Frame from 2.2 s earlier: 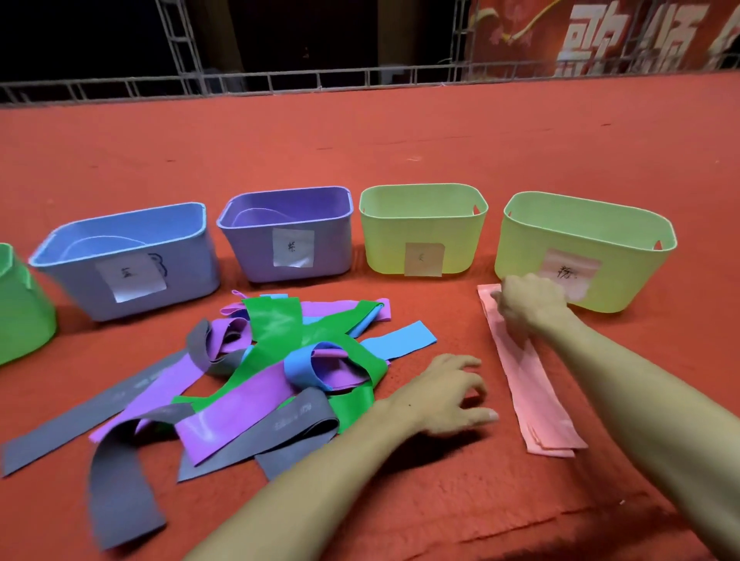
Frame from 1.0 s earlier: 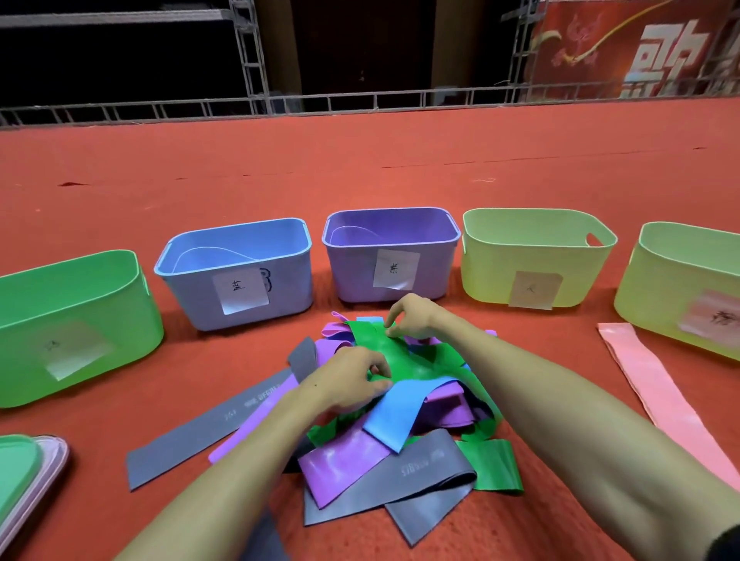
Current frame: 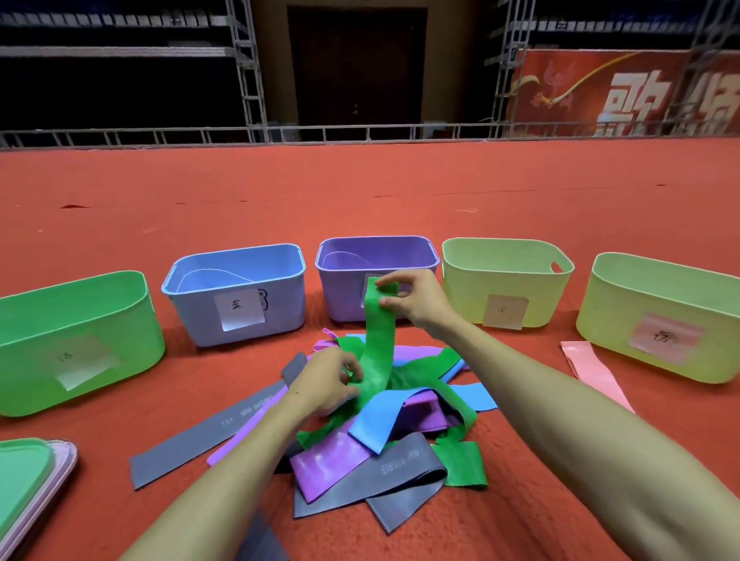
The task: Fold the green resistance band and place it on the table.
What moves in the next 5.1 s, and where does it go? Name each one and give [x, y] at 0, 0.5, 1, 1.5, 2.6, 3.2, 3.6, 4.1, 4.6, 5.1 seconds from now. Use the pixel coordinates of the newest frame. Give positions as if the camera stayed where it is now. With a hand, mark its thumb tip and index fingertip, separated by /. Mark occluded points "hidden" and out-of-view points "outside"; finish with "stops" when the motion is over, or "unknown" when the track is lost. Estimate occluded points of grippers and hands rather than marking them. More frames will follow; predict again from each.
green resistance band: [378, 345] [406, 297] [483, 391] [505, 435] [502, 436] [510, 436] [512, 440] [502, 425] [504, 424] [510, 435]
green resistance band: [423, 370] [423, 370] [423, 370] [423, 370] [400, 374] [402, 373] [399, 341] [424, 381] [435, 384] [426, 435]
left hand: [359, 389]/[360, 378] [381, 373]/[380, 351] [451, 483]/[465, 452] [474, 544]/[486, 478] [353, 344]/[349, 341] [346, 334]/[348, 331] [374, 301]/[382, 302] [424, 272]/[439, 248] [435, 282]/[447, 262] [441, 291]/[457, 273]
right hand: [380, 306]/[376, 290] [408, 216]/[407, 193] [487, 260]/[487, 235] [505, 305]/[504, 283] [462, 351]/[458, 335] [468, 344]/[464, 328] [467, 322]/[459, 308] [472, 282]/[470, 260] [486, 286]/[489, 270] [490, 292]/[500, 276]

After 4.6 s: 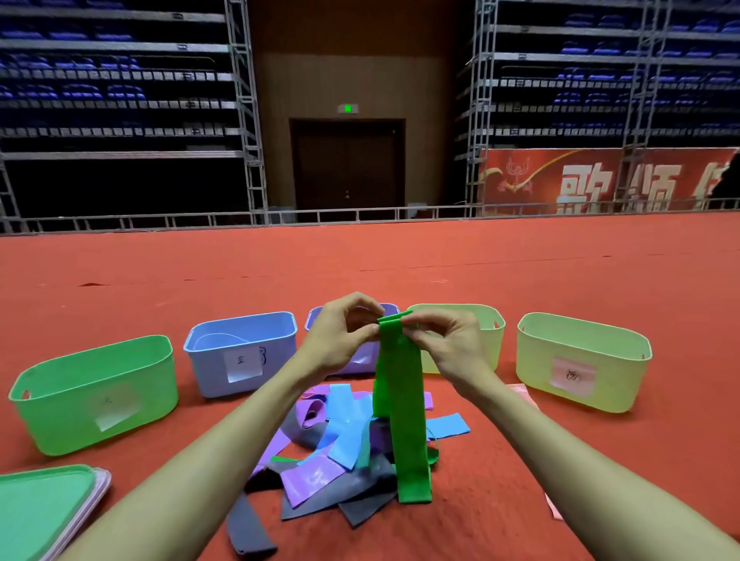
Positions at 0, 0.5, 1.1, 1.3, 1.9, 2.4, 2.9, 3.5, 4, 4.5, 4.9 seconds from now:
green resistance band: [407, 407] [408, 411] [410, 410] [410, 410] [410, 410] [409, 411] [406, 410] [412, 387] [428, 342] [448, 400] [469, 446]
green resistance band: [380, 399] [373, 433] [371, 433] [369, 434] [369, 437] [371, 436] [370, 438] [377, 436] hidden hidden hidden
left hand: [375, 329]/[381, 317] [378, 334]/[384, 322] [376, 334]/[384, 323] [377, 334]/[385, 323] [387, 335]/[390, 326] [384, 332]/[386, 327] [386, 324]/[387, 324] [404, 371]/[395, 318] [429, 408]/[420, 342] [435, 510]/[430, 442] outside/[451, 485]
right hand: [405, 331]/[400, 319] [406, 334]/[403, 322] [405, 334]/[399, 322] [404, 332]/[400, 321] [405, 334]/[406, 326] [405, 339]/[408, 333] [405, 343]/[397, 332] [412, 309]/[407, 298] [426, 259]/[424, 246] [455, 304]/[452, 292] [477, 353]/[472, 342]

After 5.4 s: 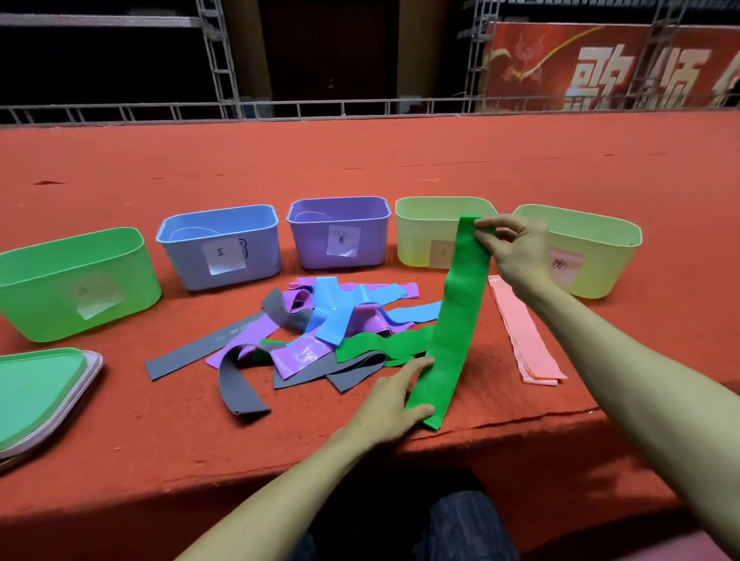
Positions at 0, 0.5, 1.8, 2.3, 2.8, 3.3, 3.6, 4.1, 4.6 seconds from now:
green resistance band: [458, 323] [458, 323] [458, 328] [462, 329] [452, 327] [429, 324] [417, 311] [411, 313] [418, 312]
green resistance band: [385, 344] [385, 344] [398, 339] [402, 339] [403, 339] [389, 310] [384, 259] hidden hidden
left hand: [432, 406]/[433, 356] [348, 353]/[348, 354] [360, 352]/[356, 356] [341, 356]/[349, 352] [332, 337]/[336, 322] [349, 285]/[359, 280] [362, 235]/[376, 217] [379, 226]/[386, 208] [381, 228]/[395, 204]
right hand: [476, 234]/[475, 221] [460, 249]/[458, 236] [451, 265]/[446, 252] [454, 270]/[449, 257] [442, 266]/[436, 254] [415, 256]/[409, 243] [410, 234]/[410, 220] [411, 239]/[406, 225] [419, 233]/[413, 221]

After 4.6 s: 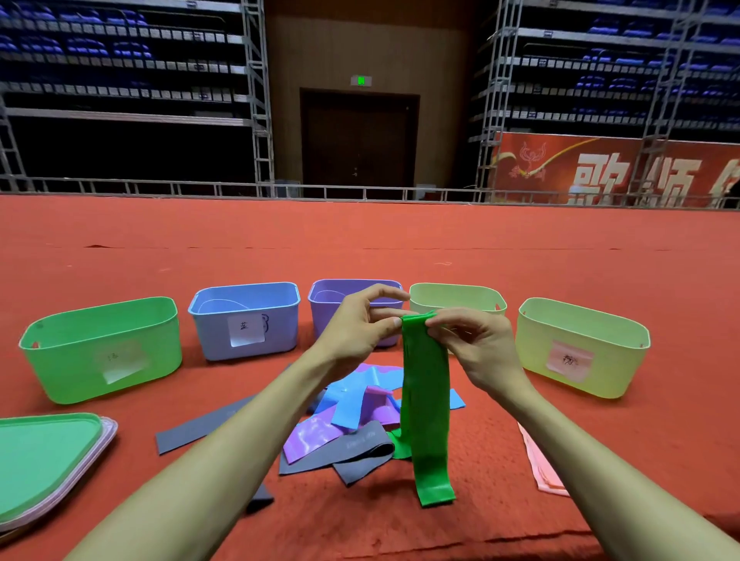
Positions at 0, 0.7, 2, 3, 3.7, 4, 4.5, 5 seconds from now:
green resistance band: [429, 407] [431, 407] [422, 410] [426, 406] [436, 371] [452, 375] [471, 394] [477, 409]
left hand: [397, 323]/[411, 304] [399, 321]/[411, 306] [408, 336]/[416, 321] [412, 323]/[409, 300] [429, 422]/[430, 347] [435, 459]/[441, 380] [446, 496]/[462, 429] [447, 505]/[467, 443]
right hand: [431, 330]/[426, 320] [432, 333]/[427, 324] [428, 338]/[447, 336] [431, 325]/[421, 314] [452, 282]/[445, 271] [471, 279]/[467, 266] [494, 303]/[490, 291] [491, 326]/[487, 315]

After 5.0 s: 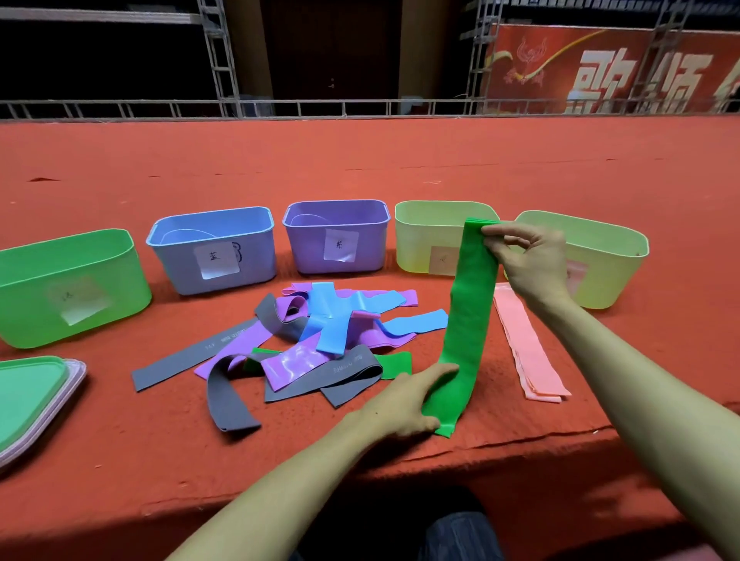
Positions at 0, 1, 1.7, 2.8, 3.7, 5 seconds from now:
green resistance band: [468, 327] [471, 338] [467, 338] [408, 320] [398, 324] [399, 325]
green resistance band: [394, 365] [410, 351] [402, 339] [334, 244] [361, 345] [364, 351]
left hand: [436, 418]/[457, 361] [394, 356]/[400, 349] [384, 343]/[405, 329] [327, 213]/[333, 172] [378, 247]/[380, 215] [388, 239]/[390, 230]
right hand: [486, 239]/[482, 226] [478, 265]/[473, 253] [473, 268]/[465, 256] [408, 232]/[399, 219] [400, 242]/[388, 224] [400, 247]/[395, 231]

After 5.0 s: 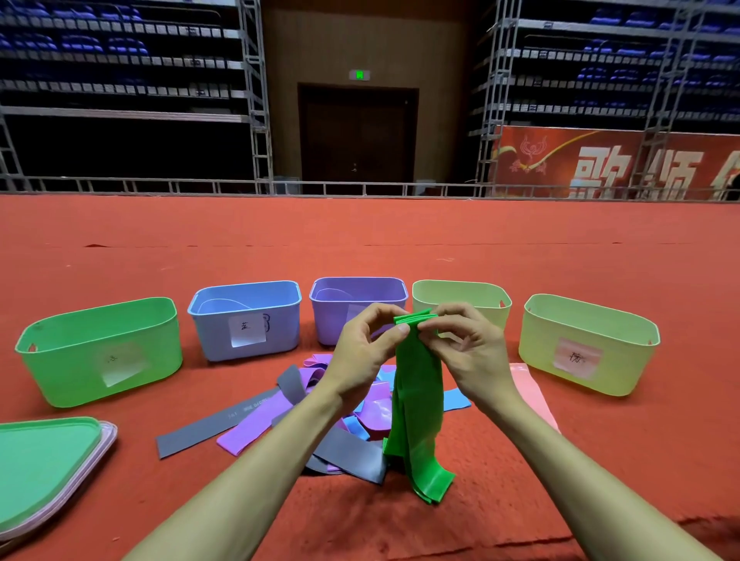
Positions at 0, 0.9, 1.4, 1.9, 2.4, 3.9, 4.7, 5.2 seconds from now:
green resistance band: [421, 407] [421, 406] [423, 405] [423, 405] [418, 404] [448, 364] [497, 403] [501, 423]
left hand: [412, 328]/[415, 319] [407, 332]/[410, 321] [406, 326]/[409, 311] [405, 325]/[408, 309] [402, 321]/[407, 309] [434, 440]/[438, 368] [493, 495]/[499, 413] [513, 485]/[497, 420]
right hand: [422, 333]/[418, 320] [420, 334]/[420, 323] [420, 330]/[420, 318] [424, 329]/[422, 320] [423, 335]/[417, 319] [456, 275]/[455, 257] [500, 335]/[496, 311] [491, 369]/[489, 352]

